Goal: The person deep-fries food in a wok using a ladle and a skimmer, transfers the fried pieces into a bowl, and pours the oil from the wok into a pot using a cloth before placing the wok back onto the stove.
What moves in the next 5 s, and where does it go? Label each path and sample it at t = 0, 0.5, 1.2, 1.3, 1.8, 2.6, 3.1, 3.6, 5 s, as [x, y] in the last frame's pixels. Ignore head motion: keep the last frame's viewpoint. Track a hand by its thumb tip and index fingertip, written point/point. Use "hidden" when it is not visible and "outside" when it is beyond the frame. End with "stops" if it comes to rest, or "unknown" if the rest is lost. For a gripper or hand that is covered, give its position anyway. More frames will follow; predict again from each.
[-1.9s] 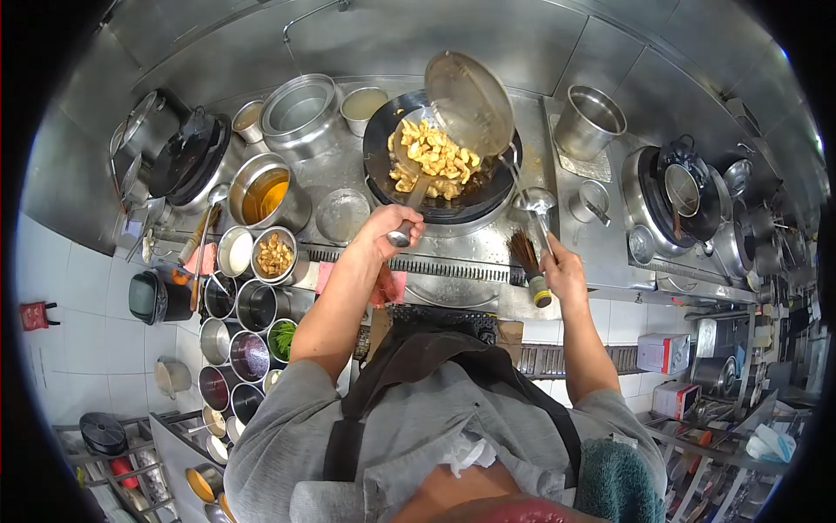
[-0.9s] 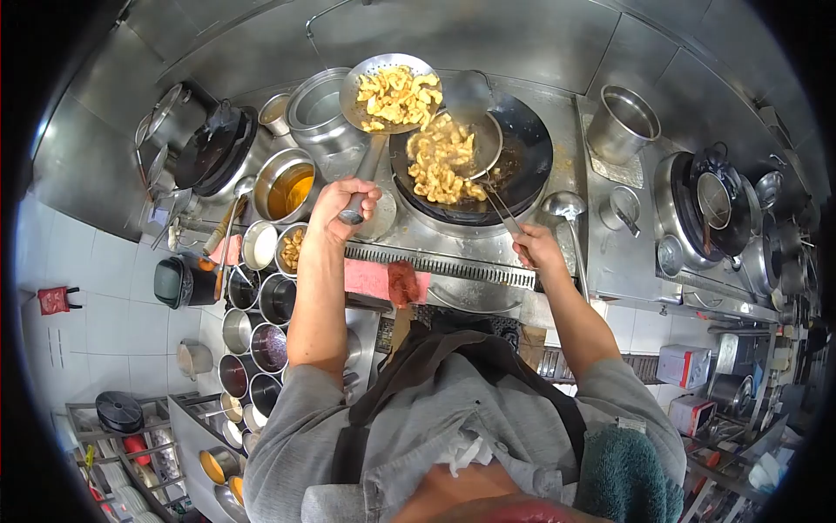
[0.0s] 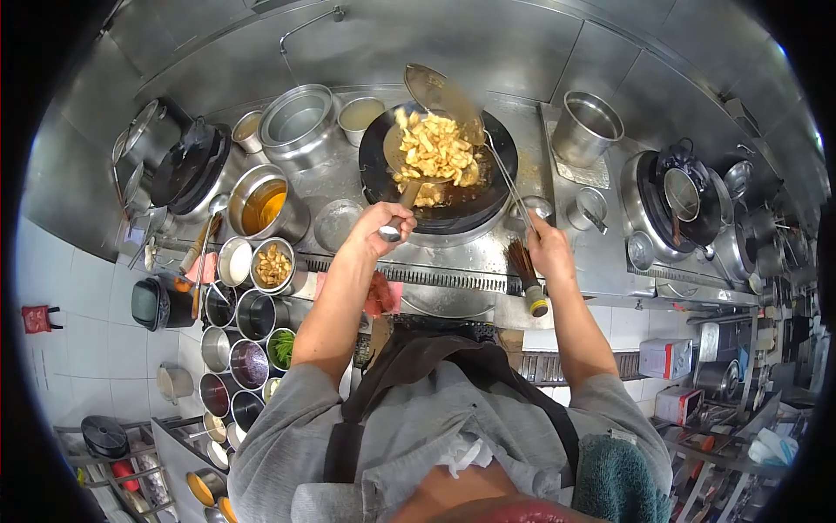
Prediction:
perforated steel skimmer ladle: [425, 149] [435, 163] [402, 145] [392, 135] [361, 123] [404, 143] [431, 155] [425, 154] [318, 225]
wire mesh strainer: [444, 102] [454, 107] [492, 100] [493, 127] [429, 158] [465, 107] [458, 103] [447, 102] [415, 141]
batch of golden fried food pieces: [435, 148] [443, 164] [409, 148] [393, 137] [364, 124] [418, 141] [436, 153] [430, 157] [322, 226]
left hand: [407, 211]/[404, 213] [411, 223]/[415, 224] [376, 215]/[376, 218] [366, 210]/[370, 213] [348, 201]/[349, 203] [388, 212]/[386, 214] [406, 219]/[404, 220] [391, 227]/[389, 230] [309, 328]/[312, 320]
right hand: [534, 231]/[532, 211] [538, 249]/[538, 230] [547, 209]/[549, 199] [543, 217]/[544, 214] [462, 233]/[462, 239] [539, 226]/[534, 214] [547, 229]/[544, 212] [554, 237]/[548, 215] [467, 234]/[461, 226]

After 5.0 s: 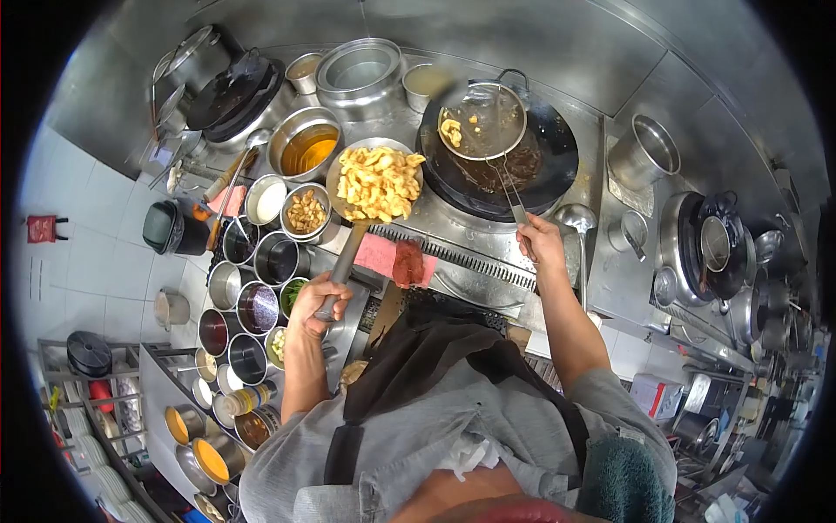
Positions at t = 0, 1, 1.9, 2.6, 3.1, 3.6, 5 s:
perforated steel skimmer ladle: [374, 180] [377, 182] [378, 186] [398, 309] [444, 446] outside outside
wire mesh strainer: [482, 120] [510, 148] stops
batch of golden fried food pieces: [378, 182] [383, 183] [384, 185] [381, 275] [436, 418] [375, 500] outside
left hand: [340, 286]/[344, 277] [357, 266]/[357, 265] [366, 272]/[364, 266] [446, 418]/[432, 398] [503, 483]/[493, 475] outside outside
right hand: [522, 226]/[517, 217] [540, 240]/[538, 239] [517, 329]/[523, 340] [543, 354]/[551, 350] [532, 373]/[542, 363] [520, 411]/[528, 403] [529, 374]/[536, 366]

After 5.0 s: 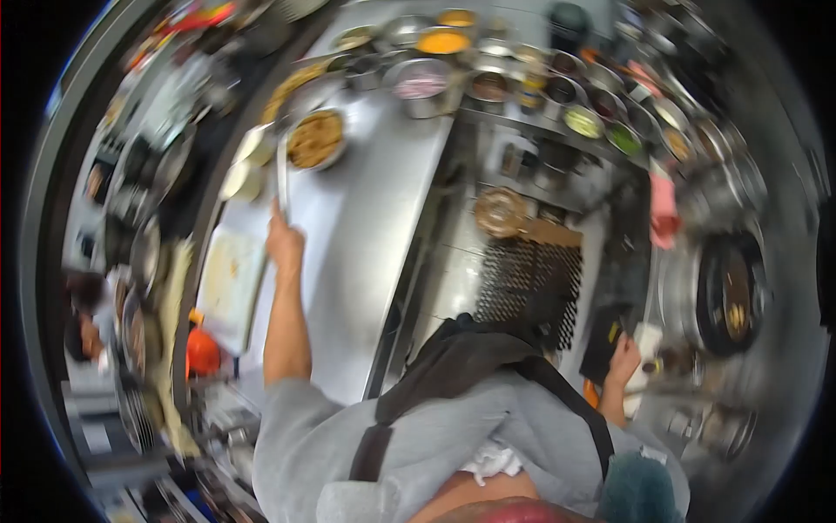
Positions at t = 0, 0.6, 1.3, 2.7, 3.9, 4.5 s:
perforated steel skimmer ladle: [308, 102] [659, 142] [728, 196] [727, 200] [717, 192] [722, 188]
wire mesh strainer: [737, 301] [737, 301] [754, 244] [752, 273] [749, 434] [749, 434]
left hand: [289, 232]/[276, 201] [584, 241]/[582, 222] [691, 202]/[690, 200] [596, 196]/[592, 200] [669, 177]/[666, 176] [686, 209]/[684, 207]
right hand: [624, 338]/[623, 346] [721, 306]/[717, 309] [718, 307]/[721, 304] [722, 314]/[722, 311] [729, 429]/[730, 433] [752, 422]/[750, 431]

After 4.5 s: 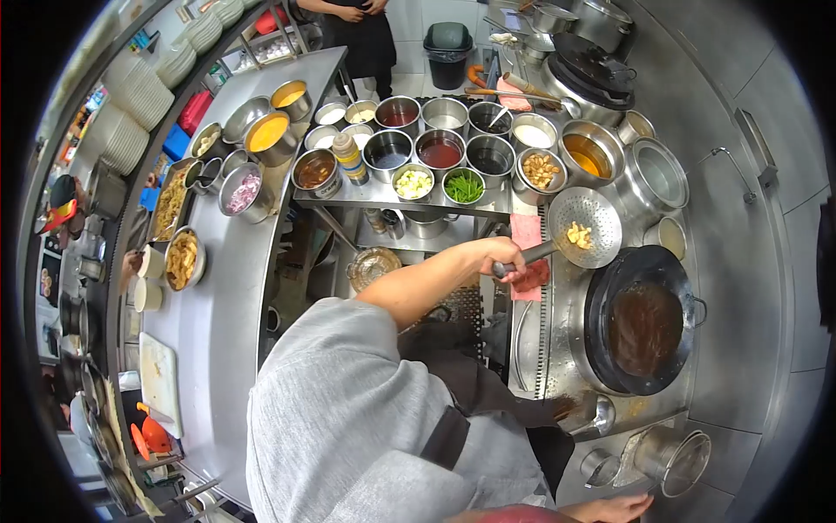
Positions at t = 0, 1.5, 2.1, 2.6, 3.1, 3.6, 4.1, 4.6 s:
perforated steel skimmer ladle: [584, 228] [252, 315] [137, 264] [208, 267] [322, 312] [535, 236] [603, 220] [627, 209]
left hand: [523, 272]/[523, 269] [247, 395]/[253, 383] [178, 321]/[184, 309] [217, 373]/[226, 356] [265, 397]/[277, 386] [392, 302]/[413, 274] [513, 247]/[523, 227] [554, 229]/[561, 215]
right hand: [649, 495]/[650, 500] [445, 409]/[451, 406] [446, 407]/[457, 404] [436, 409]/[449, 407] [438, 411]/[435, 412] [458, 447]/[456, 450] [490, 441]/[490, 439] [497, 385]/[497, 387]

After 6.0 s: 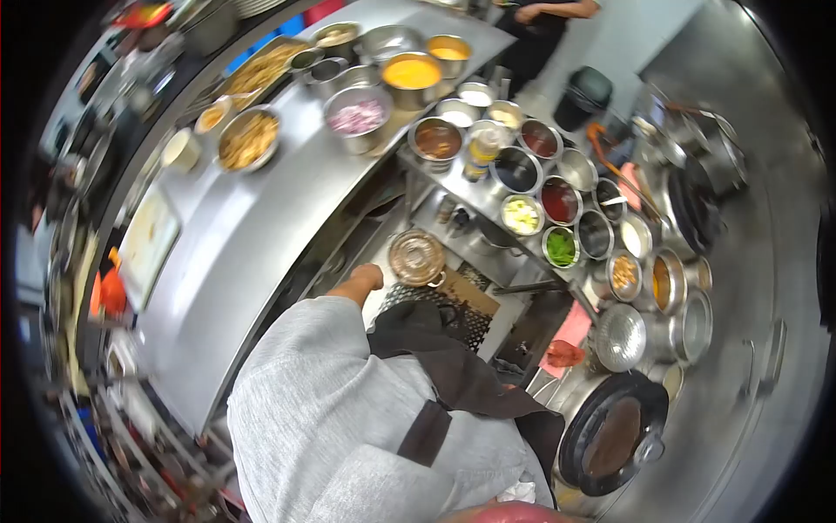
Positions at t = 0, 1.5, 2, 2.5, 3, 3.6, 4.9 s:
left hand: [379, 285]/[375, 281] [276, 273]/[272, 249] [260, 271]/[261, 255] stops

